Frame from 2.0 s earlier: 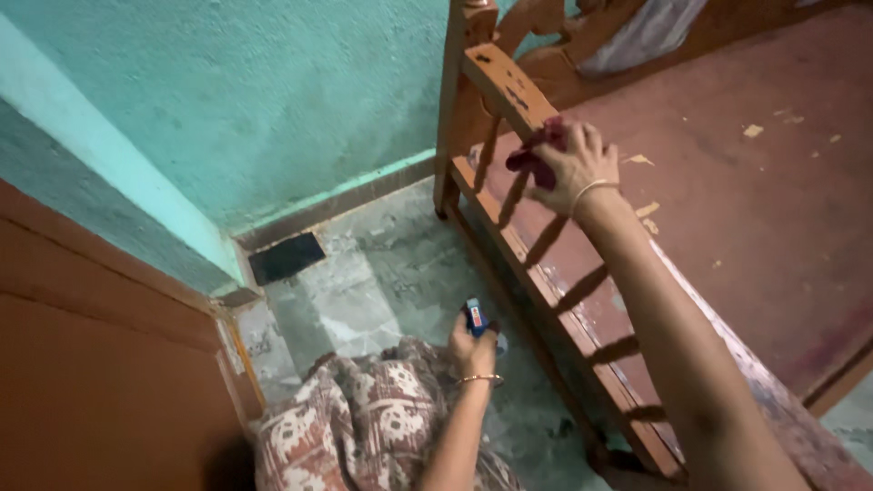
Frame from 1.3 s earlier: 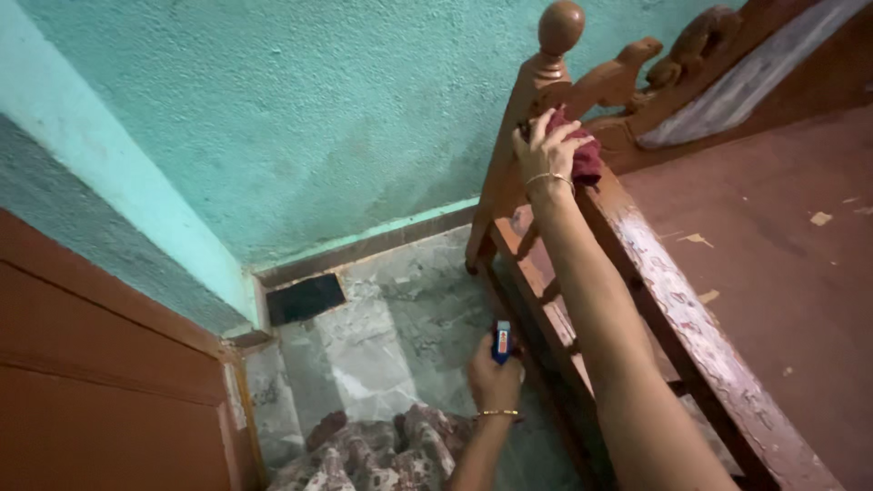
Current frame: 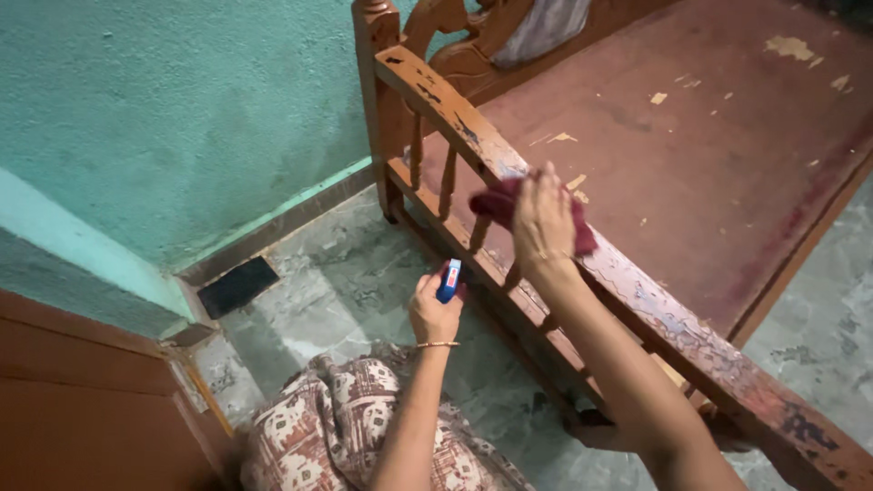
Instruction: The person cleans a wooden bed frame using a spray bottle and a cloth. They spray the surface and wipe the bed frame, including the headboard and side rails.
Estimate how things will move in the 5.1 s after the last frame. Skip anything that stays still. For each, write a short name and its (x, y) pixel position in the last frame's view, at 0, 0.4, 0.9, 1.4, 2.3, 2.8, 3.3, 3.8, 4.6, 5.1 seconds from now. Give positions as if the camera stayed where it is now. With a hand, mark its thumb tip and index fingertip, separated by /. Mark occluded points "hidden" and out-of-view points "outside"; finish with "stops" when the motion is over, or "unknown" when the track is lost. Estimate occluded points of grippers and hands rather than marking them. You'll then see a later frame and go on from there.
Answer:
blue-topped spray bottle: (449, 282) (445, 281) (453, 282) (451, 273) (428, 263) (422, 259) (397, 263) (384, 275) (379, 268) (376, 267)
maroon cloth: (525, 211) (692, 367) (706, 381) (493, 170) (416, 81) (425, 103) (466, 175) (512, 228) (449, 74) (460, 82)
left hand: (462, 288)/(448, 266) (462, 277)/(446, 273) (471, 273)/(458, 279) (469, 266)/(452, 258) (443, 255)/(431, 254) (437, 250)/(423, 255) (406, 250)/(388, 241) (398, 258)/(374, 249) (401, 265)/(380, 252) (399, 261)/(378, 257)
right hand: (536, 209)/(536, 167) (677, 383)/(720, 326) (719, 382)/(730, 335) (490, 191)/(507, 149) (397, 88)/(424, 60) (415, 117)/(441, 82) (463, 203)/(482, 156) (503, 243)/(515, 190) (422, 82)/(414, 40) (476, 45)/(424, 73)

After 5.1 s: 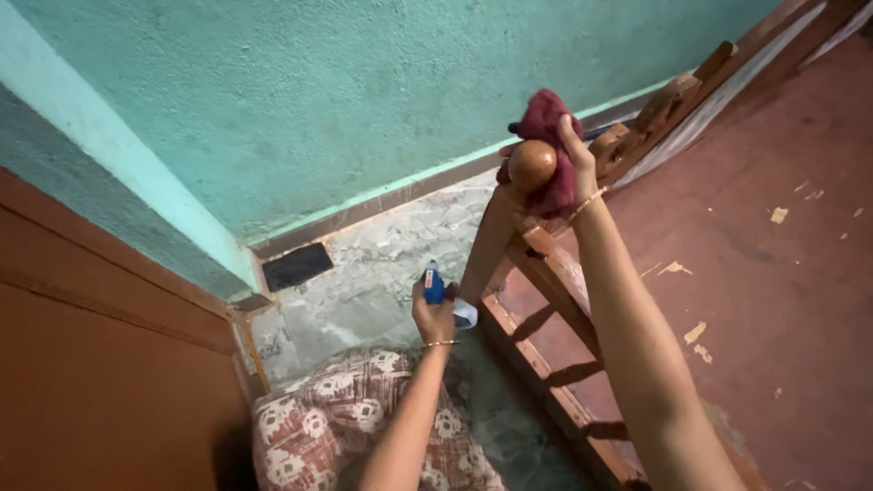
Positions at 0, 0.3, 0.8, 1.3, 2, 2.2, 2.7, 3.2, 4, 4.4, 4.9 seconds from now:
blue-topped spray bottle: (434, 286) (439, 286) (457, 256) (489, 252) (443, 266) (446, 263) (447, 255) (411, 266) (406, 277) (400, 274) (413, 265)
maroon cloth: (550, 147) (565, 184) (564, 163) (566, 162) (522, 171) (507, 176) (550, 168) (531, 176) (520, 195) (576, 210) (489, 189)
left hand: (455, 286)/(437, 277) (457, 281)/(436, 264) (477, 255)/(472, 241) (524, 246)/(496, 249) (476, 252)/(462, 258) (476, 252)/(462, 253) (481, 241)/(470, 250) (444, 252)/(438, 254) (441, 263)/(431, 269) (435, 264)/(428, 269) (442, 249)/(436, 252)
right hand: (573, 120)/(518, 132) (552, 184)/(546, 169) (594, 138)/(545, 132) (598, 141)/(545, 135) (498, 172)/(510, 147) (500, 176)/(507, 162) (527, 167)/(558, 155) (460, 208)/(501, 166) (481, 230)/(481, 211) (587, 213)/(584, 198) (510, 148)/(501, 141)

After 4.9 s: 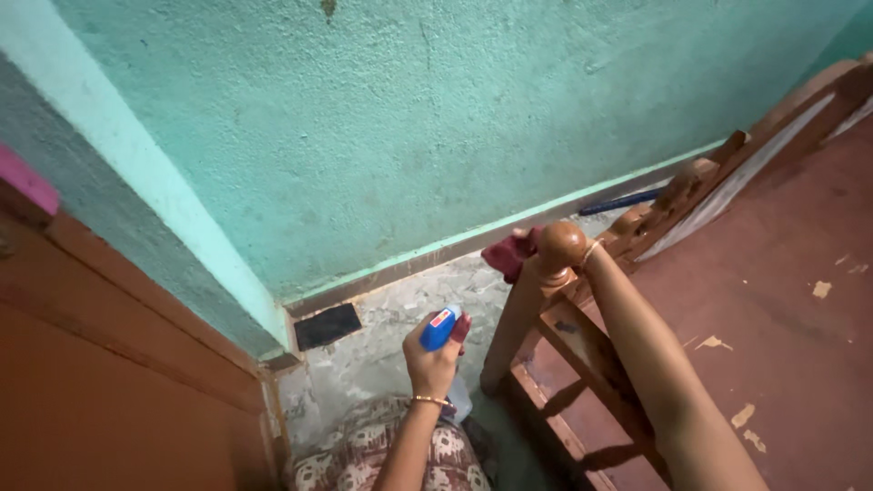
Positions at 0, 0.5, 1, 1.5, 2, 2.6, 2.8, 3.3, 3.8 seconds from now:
blue-topped spray bottle: (439, 329) (433, 325) (435, 327) (447, 310) (451, 325) (456, 327) (460, 335) (463, 339) (464, 324)
maroon cloth: (511, 254) (515, 246) (522, 241) (517, 250) (498, 267) (474, 283) (500, 293) (524, 237) (526, 244)
left hand: (467, 314)/(461, 317) (460, 317)/(453, 317) (462, 317)/(457, 318) (472, 302)/(467, 306) (467, 309)/(463, 317) (473, 318)/(462, 318) (473, 326)/(461, 321) (477, 331)/(464, 327) (481, 316)/(477, 313)
right hand: (531, 216)/(522, 210) (533, 221)/(519, 234) (551, 216)/(533, 230) (538, 212)/(525, 236) (500, 262)/(485, 275) (502, 277)/(482, 278) (504, 284)/(507, 282) (547, 218)/(536, 214) (534, 226)/(530, 224)

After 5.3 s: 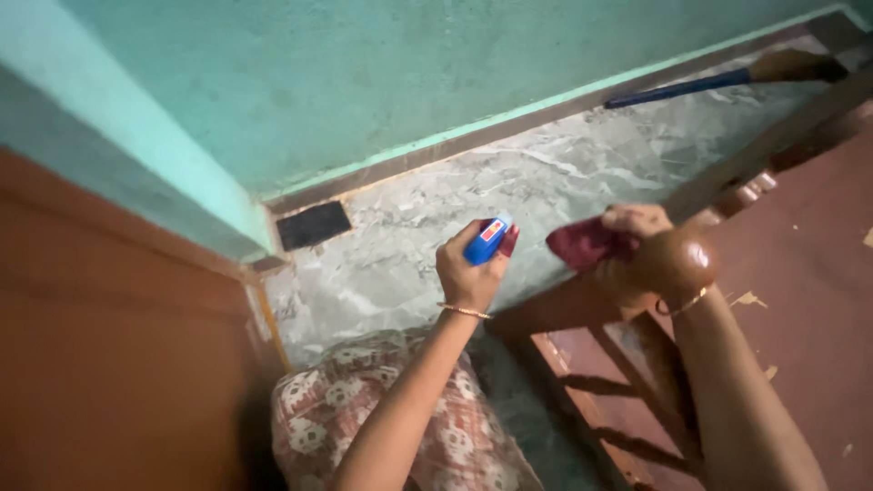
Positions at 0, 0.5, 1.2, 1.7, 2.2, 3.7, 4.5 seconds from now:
blue-topped spray bottle: (487, 240) (552, 149) (495, 217) (499, 247) (492, 241) (486, 212) (508, 243)
maroon cloth: (589, 243) (585, 270) (577, 177) (599, 150) (597, 142) (558, 282) (530, 230)
left hand: (516, 229)/(499, 227) (584, 135)/(569, 131) (511, 223)/(501, 218) (516, 258)/(505, 249) (503, 252)/(498, 243) (499, 216)/(492, 210) (519, 257)/(525, 232)
right hand: (610, 220)/(616, 230) (605, 252)/(604, 253) (594, 150)/(590, 176) (617, 116)/(607, 130) (611, 113)/(609, 132) (565, 280)/(552, 288) (532, 277)/(523, 267)

